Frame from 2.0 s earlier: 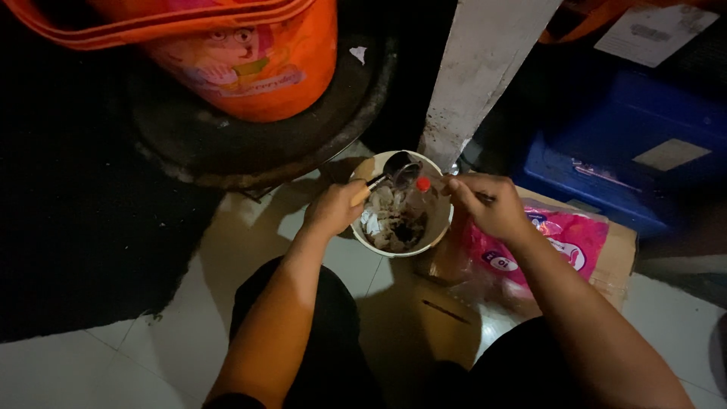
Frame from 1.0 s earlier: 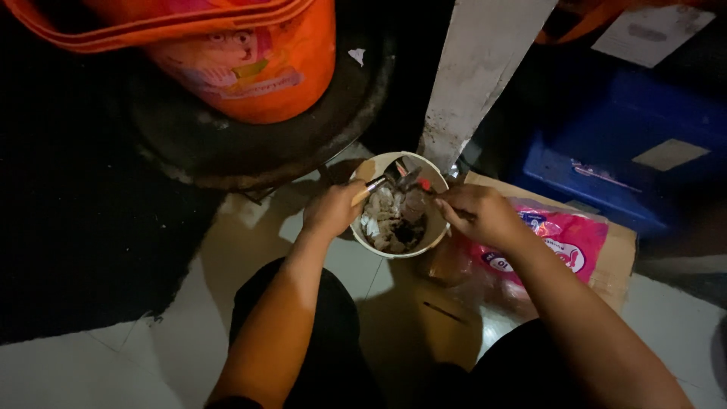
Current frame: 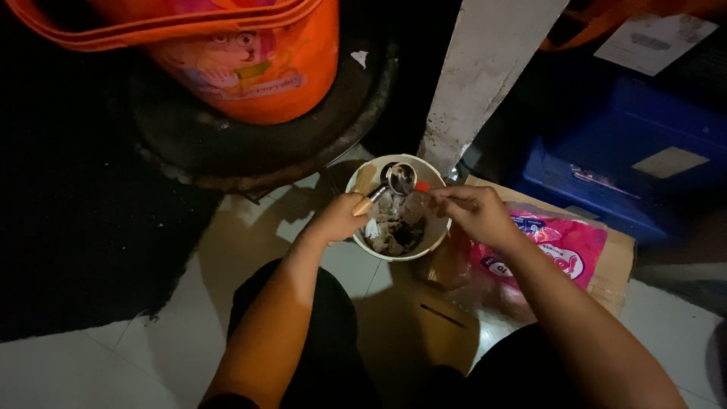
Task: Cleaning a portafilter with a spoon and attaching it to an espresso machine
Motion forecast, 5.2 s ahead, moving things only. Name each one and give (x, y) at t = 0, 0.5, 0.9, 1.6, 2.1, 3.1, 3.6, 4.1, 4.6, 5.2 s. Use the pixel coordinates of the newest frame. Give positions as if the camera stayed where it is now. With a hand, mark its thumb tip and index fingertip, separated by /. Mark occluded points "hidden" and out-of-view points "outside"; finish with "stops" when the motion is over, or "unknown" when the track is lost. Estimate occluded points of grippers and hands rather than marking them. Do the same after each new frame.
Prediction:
metal spoon: (432, 194) (430, 189) (426, 182) (439, 179) (438, 183) (446, 185) (445, 190) (444, 191) (438, 195) (432, 195)
left hand: (366, 219)/(364, 214) (368, 221)/(366, 220) (372, 217)/(372, 216) (374, 223)/(377, 219) (373, 225)/(374, 222) (374, 218)/(376, 209) (370, 218)/(374, 201) (361, 207)/(368, 182) stops
right hand: (442, 208)/(433, 197) (430, 196)/(427, 191) (425, 186)/(422, 178) (441, 181)/(438, 181) (444, 190)/(438, 188) (450, 188)/(447, 187) (452, 197)/(446, 197) (447, 196)/(442, 196) (444, 198)/(438, 196) (438, 209)/(433, 202)

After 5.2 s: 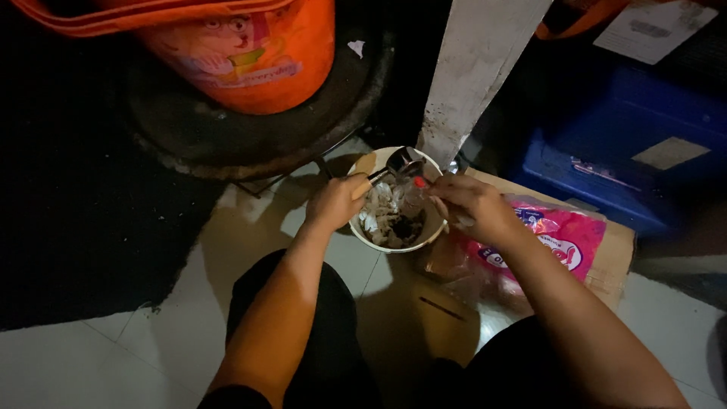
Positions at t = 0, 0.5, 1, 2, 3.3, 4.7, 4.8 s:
wooden-handled portafilter: (381, 176) (378, 180) (382, 181) (387, 190) (379, 173) stops
left hand: (358, 201)/(368, 182) (364, 205)/(364, 201) (369, 216)/(369, 210) (376, 215)/(379, 212) (361, 198)/(367, 183) (354, 197)/(362, 174) (354, 197)/(359, 173)
right hand: (438, 203)/(433, 196) (436, 198)/(429, 185) (425, 168)/(423, 192) (427, 175)/(429, 181) (435, 197)/(430, 188) (443, 198)/(438, 191) (444, 194)/(438, 186)

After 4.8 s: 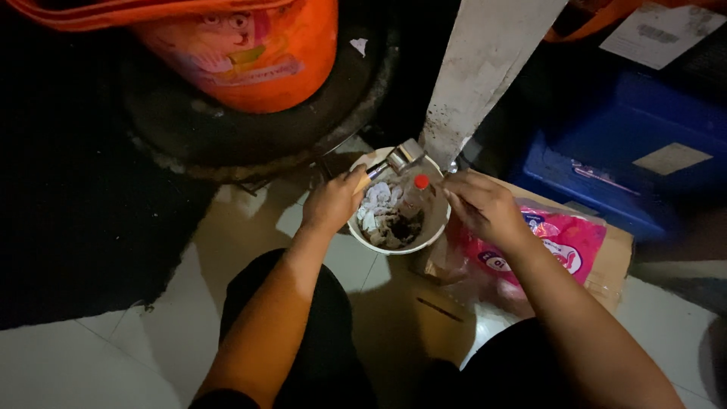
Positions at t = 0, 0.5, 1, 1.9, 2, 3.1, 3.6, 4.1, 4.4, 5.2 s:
wooden-handled portafilter: (381, 169) (380, 171) (378, 173) (381, 170) (381, 170) (382, 175) (385, 178) (390, 182) stops
metal spoon: (444, 185) (429, 185) (427, 179) (452, 178) (450, 175) (449, 178) (441, 170) (436, 170) (445, 167) (452, 181)
left hand: (355, 195)/(361, 171) (361, 196)/(363, 184) (360, 197)/(363, 184) (367, 192)/(369, 178) (368, 193)/(369, 178) (371, 205)/(370, 203) (376, 206)/(373, 210) (379, 212)/(378, 215) (377, 215)/(378, 212) (372, 212)/(373, 207)
right hand: (448, 195)/(442, 187) (433, 204)/(423, 193) (430, 191)/(427, 185) (449, 180)/(446, 177) (449, 178)/(446, 178) (447, 185)/(440, 174) (445, 176)/(441, 172) (435, 165)/(433, 172) (442, 164)/(443, 171) (445, 184)/(445, 179)

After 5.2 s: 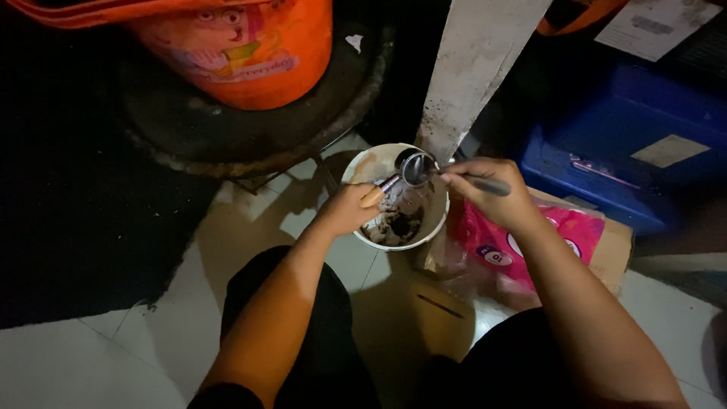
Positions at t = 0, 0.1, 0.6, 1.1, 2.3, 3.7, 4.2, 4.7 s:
wooden-handled portafilter: (392, 182) (390, 180) (389, 176) (382, 170) (383, 167) (378, 164) (377, 166) (384, 171)
metal spoon: (453, 177) (447, 182) (455, 171) (460, 177) (440, 188) (446, 191) (464, 172) (448, 169)
left hand: (374, 210)/(375, 205) (374, 207)/(373, 202) (372, 200)/(376, 188) (362, 189)/(367, 173) (361, 195)/(366, 173) (356, 192)/(363, 173) (364, 194)/(363, 187) (376, 201)/(378, 196)
right hand: (446, 181)/(446, 176) (438, 187)/(438, 183) (452, 161)/(450, 187) (465, 170)/(461, 184) (437, 189)/(440, 186) (439, 185)/(438, 190) (469, 153)/(452, 168) (457, 163)/(453, 173)

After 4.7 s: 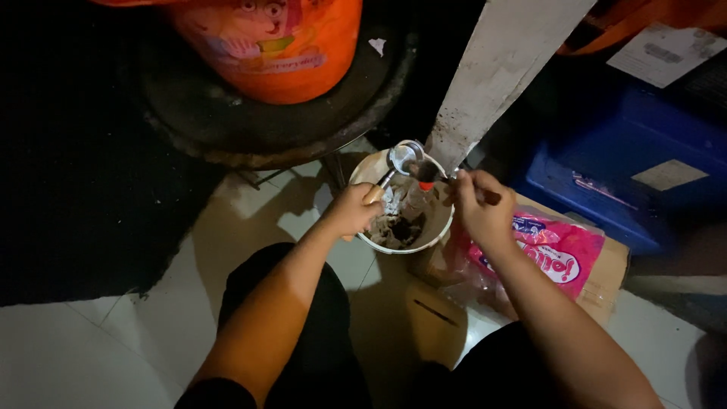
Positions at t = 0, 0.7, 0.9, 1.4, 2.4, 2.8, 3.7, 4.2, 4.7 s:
wooden-handled portafilter: (387, 178) (401, 185) (401, 185) (400, 185) (397, 214) (235, 277) hidden hidden hidden
metal spoon: (452, 180) (437, 186) (448, 186) (447, 172) (519, 186) hidden hidden hidden hidden
left hand: (379, 208)/(380, 203) (391, 215)/(390, 214) (388, 214)/(388, 214) (391, 214)/(390, 211) (379, 256)/(377, 251) outside unknown
right hand: (461, 174)/(456, 184) (435, 192)/(452, 207) (451, 191)/(455, 187) (459, 161)/(454, 176) (530, 172)/(522, 191) unknown

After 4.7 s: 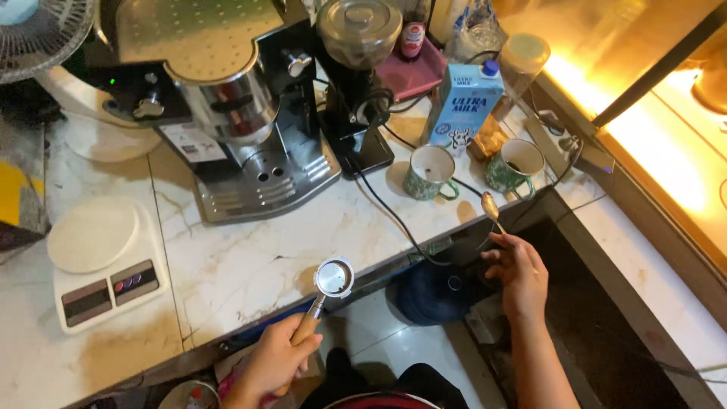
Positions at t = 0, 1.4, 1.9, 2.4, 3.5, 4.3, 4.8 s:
wooden-handled portafilter: (316, 309) (299, 273) (268, 282) (271, 262) stops
metal spoon: (499, 225) (479, 190) stops
left hand: (317, 340)/(319, 331) (335, 277)/(323, 277) (277, 302)/(264, 290) (254, 281)/(250, 276) unknown

